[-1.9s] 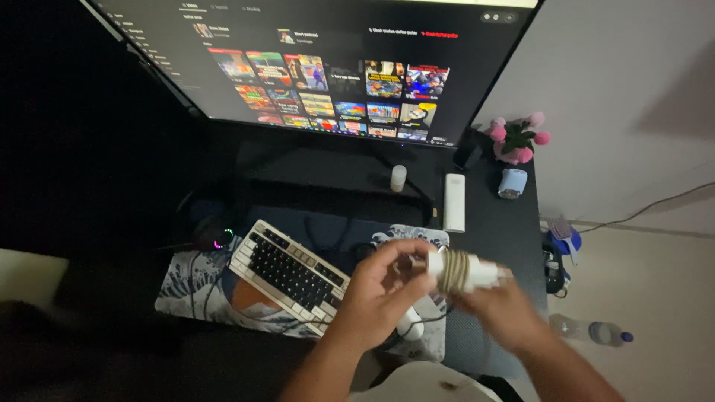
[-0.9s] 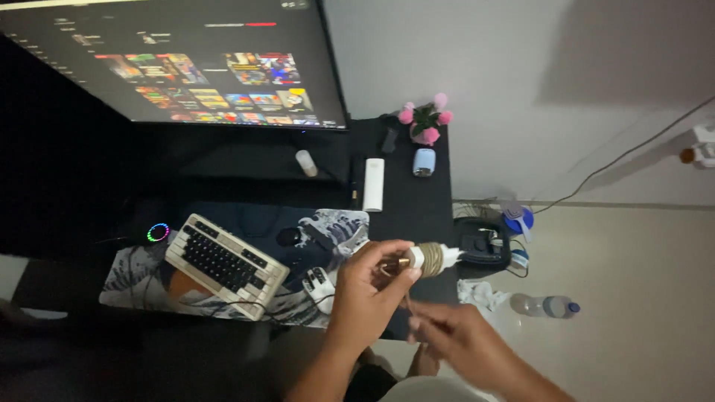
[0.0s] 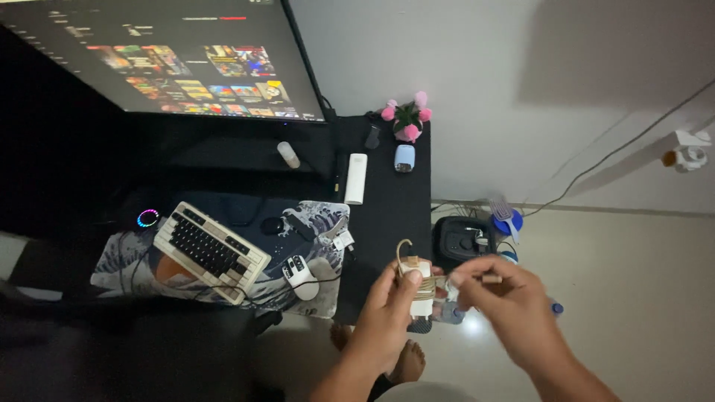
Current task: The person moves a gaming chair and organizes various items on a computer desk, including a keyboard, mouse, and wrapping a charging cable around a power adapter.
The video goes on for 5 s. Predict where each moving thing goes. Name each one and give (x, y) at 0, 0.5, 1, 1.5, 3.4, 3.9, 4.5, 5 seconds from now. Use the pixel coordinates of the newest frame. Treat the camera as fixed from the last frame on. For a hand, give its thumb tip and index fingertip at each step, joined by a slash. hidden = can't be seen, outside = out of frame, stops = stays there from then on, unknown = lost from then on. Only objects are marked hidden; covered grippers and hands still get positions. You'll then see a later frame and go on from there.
white charger with beige cable: (420, 288) (433, 292) (438, 292) (447, 308) (454, 238) stops
left hand: (416, 271)/(430, 266) (439, 295)/(436, 289) (450, 295)/(453, 282) (456, 294)/(461, 290) unknown
right hand: (455, 275)/(451, 279) (450, 279)/(428, 265) (457, 277)/(432, 250) (449, 260)/(439, 246) (453, 241)/(457, 242) (460, 242)/(466, 243) (421, 258)/(422, 239) (357, 263)/(365, 250)

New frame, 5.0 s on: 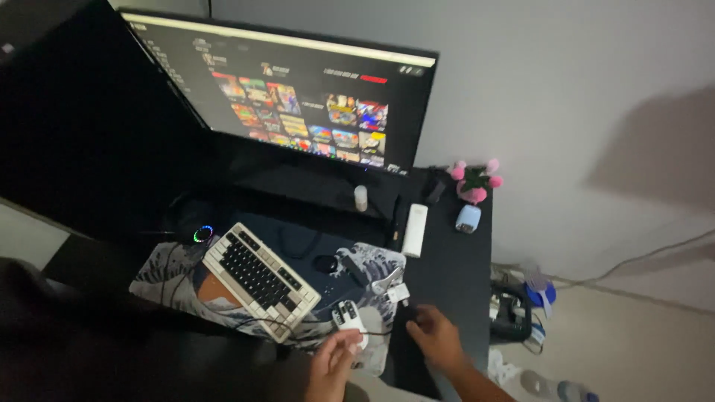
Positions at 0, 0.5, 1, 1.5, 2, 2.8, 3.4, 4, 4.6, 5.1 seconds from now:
white charger with black cable: (398, 293) (389, 290) (293, 305) (261, 312) (269, 320) (260, 282) (269, 341) (288, 311) (291, 342) (317, 328)
left hand: (352, 343)/(357, 335) (308, 327)/(321, 320) (281, 319)/(299, 284) (248, 310)/(264, 290) (260, 314)/(274, 306) (253, 295)/(250, 278) (261, 350)/(276, 326) (274, 321)/(278, 307) (280, 352)/(290, 328) (291, 341)/(303, 317)
right hand: (410, 324)/(417, 309) (400, 302)/(402, 304) (301, 311)/(304, 317) (313, 303)/(310, 292) (287, 323)/(286, 317) (262, 353)/(257, 357) (298, 322)/(299, 313) (287, 352)/(280, 378) (315, 342)/(319, 323) (314, 349)/(307, 367)

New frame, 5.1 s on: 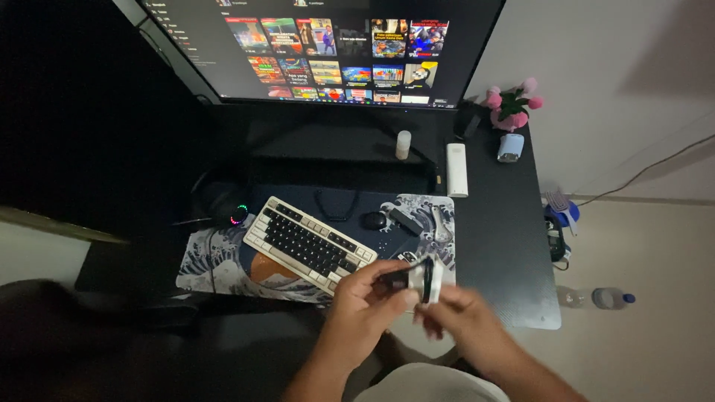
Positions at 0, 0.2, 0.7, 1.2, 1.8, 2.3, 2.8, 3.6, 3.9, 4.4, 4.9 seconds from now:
white charger with black cable: (426, 280) (414, 260) (437, 295) (426, 277) (438, 296) (432, 288) (402, 249) (408, 247) (405, 243) (429, 294) (425, 276)
left hand: (413, 296)/(415, 271) (409, 274)/(405, 251) (426, 307)/(430, 283) (414, 293)/(412, 273) (423, 307)/(427, 283) (416, 298)/(420, 275) (392, 264)/(394, 247) (395, 256)/(399, 238) (396, 256)/(395, 239) (410, 300)/(418, 277) (411, 270)/(421, 265)
right hand: (420, 302)/(418, 320) (412, 332)/(391, 315) (464, 289)/(453, 267) (424, 302)/(419, 324) (465, 304)/(463, 286) (444, 276)/(426, 280) (435, 340)/(420, 330) (415, 287)/(414, 295) (432, 317)/(421, 308) (452, 267)/(424, 245) (441, 274)/(432, 276)

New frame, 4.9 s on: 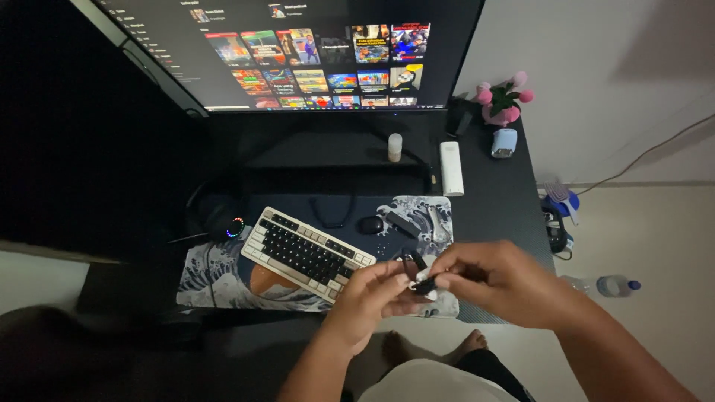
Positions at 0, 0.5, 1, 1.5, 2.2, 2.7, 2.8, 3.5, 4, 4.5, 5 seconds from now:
white charger with black cable: (422, 283) (423, 280) (420, 256) (425, 260) (426, 279) (420, 265) (419, 269) (457, 286) (509, 259) (612, 226) (629, 215)
left hand: (407, 277)/(418, 271) (417, 286)/(419, 270) (415, 270)/(406, 242) (418, 273)/(413, 245) (417, 290)/(423, 262) (412, 275)/(417, 258) (411, 278)/(419, 265) (447, 290)/(452, 281) (497, 252)/(500, 252) (590, 186)/(598, 206) (640, 206)/(609, 206)
right hand: (437, 281)/(428, 283) (438, 300)/(425, 288) (473, 243)/(452, 239) (453, 277)/(441, 276) (439, 300)/(437, 301) (436, 274)/(435, 274) (435, 271)/(432, 256) (459, 242)/(456, 243) (548, 229)/(546, 222) (640, 218)/(626, 217) (642, 224)/(631, 223)

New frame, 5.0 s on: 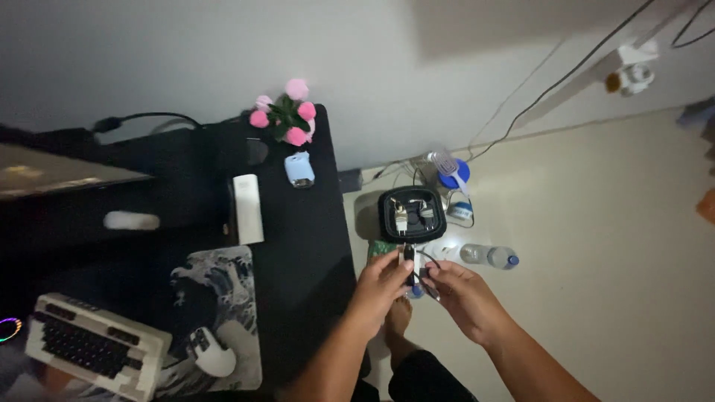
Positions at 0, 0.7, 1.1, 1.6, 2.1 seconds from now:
white charger with black cable: (411, 265) (415, 211) (412, 206) (413, 204) hidden
left hand: (409, 263)/(402, 248) (411, 261)/(411, 258) (412, 271)/(413, 264) (408, 269)/(411, 260) (311, 298)/(311, 275)
right hand: (431, 268)/(424, 266) (418, 216)/(421, 216) (415, 214)/(420, 211) (422, 221)/(429, 217) (360, 277)/(365, 231)

